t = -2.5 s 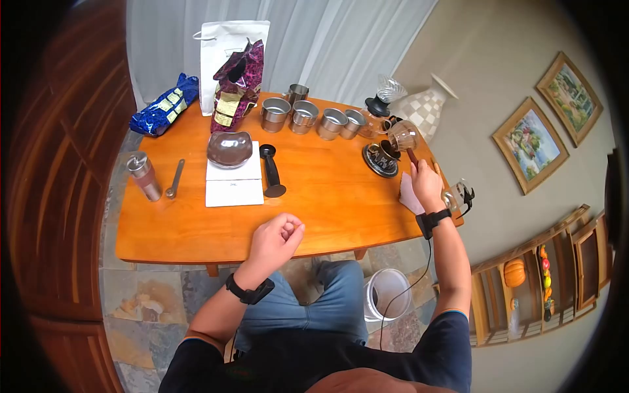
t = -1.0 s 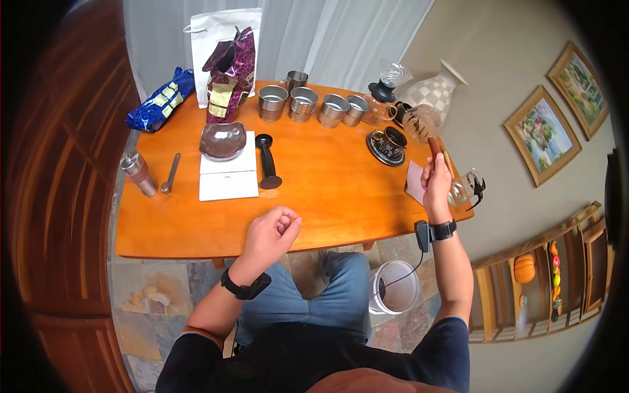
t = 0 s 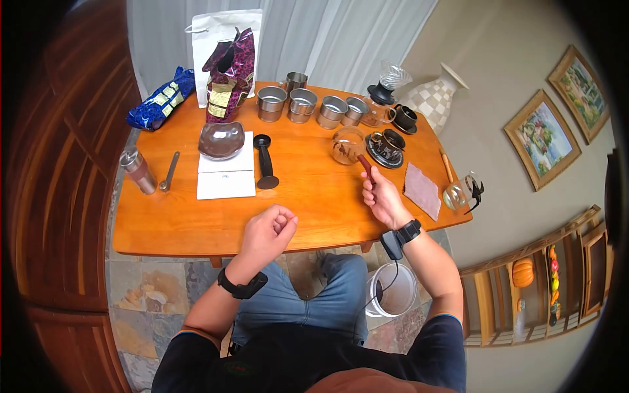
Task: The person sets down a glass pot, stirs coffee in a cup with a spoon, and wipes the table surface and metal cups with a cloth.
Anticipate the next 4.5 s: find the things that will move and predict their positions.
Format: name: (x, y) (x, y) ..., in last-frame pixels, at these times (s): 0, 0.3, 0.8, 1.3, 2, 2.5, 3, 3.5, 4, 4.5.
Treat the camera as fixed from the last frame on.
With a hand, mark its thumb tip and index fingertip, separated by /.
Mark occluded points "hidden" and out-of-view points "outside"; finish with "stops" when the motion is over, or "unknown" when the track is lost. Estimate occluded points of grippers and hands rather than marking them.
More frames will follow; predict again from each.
left hand: (294, 220)/(289, 220) (294, 219)/(289, 220) (294, 220)/(289, 220) (295, 221)/(290, 220) (298, 223)/(293, 222) (299, 223)/(293, 222) (296, 221)/(292, 221) (277, 210)/(273, 212) (279, 211)/(274, 212) unknown
right hand: (375, 166)/(363, 175) (375, 164)/(363, 173) (395, 167)/(403, 170) (399, 154)/(403, 151) (404, 143)/(404, 141) (399, 131)/(401, 130) (405, 132)/(409, 134) (405, 139)/(408, 140) stops

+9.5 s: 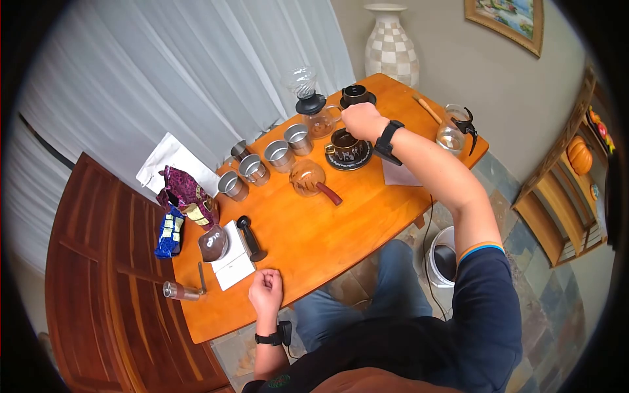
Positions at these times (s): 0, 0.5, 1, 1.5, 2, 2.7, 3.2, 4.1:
right hand: (353, 126)/(353, 124) (345, 133)/(350, 126) (343, 130)/(349, 126) (339, 137)/(347, 133) (346, 134)/(353, 131) stops

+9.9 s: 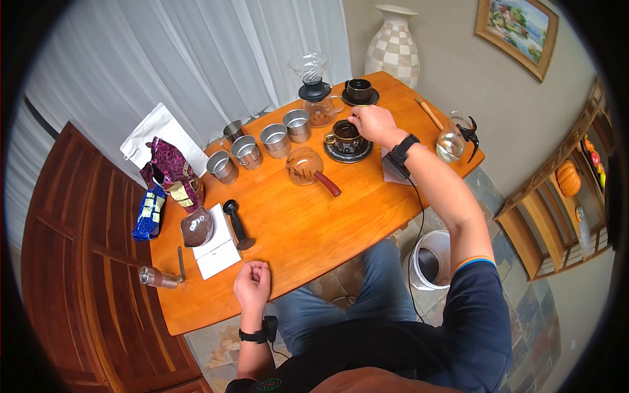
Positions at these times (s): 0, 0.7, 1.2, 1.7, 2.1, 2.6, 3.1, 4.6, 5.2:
right hand: (351, 118)/(354, 119) (349, 123)/(354, 123) (351, 125)/(359, 126) (351, 122)/(357, 124) (348, 122)/(353, 123) (349, 124)/(356, 126) (350, 127)/(356, 127) (350, 134)/(351, 132) (348, 133)/(350, 132)

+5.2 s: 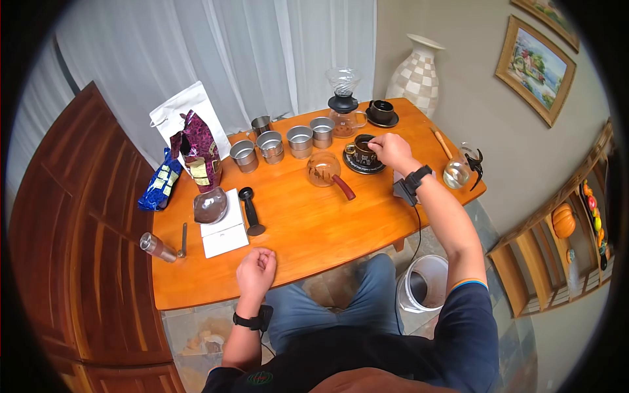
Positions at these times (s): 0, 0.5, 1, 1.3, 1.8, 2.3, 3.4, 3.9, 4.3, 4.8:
small metal spoon: (368, 145) (383, 144) (368, 146) (375, 144) (367, 143) (371, 145) (375, 144) stops
right hand: (369, 145)/(371, 145) (384, 143)/(386, 144) (372, 146)/(372, 146) (378, 144)/(380, 145) (370, 144)/(371, 144) (373, 144)/(376, 145) (378, 143)/(381, 145) (377, 145)/(380, 146) stops

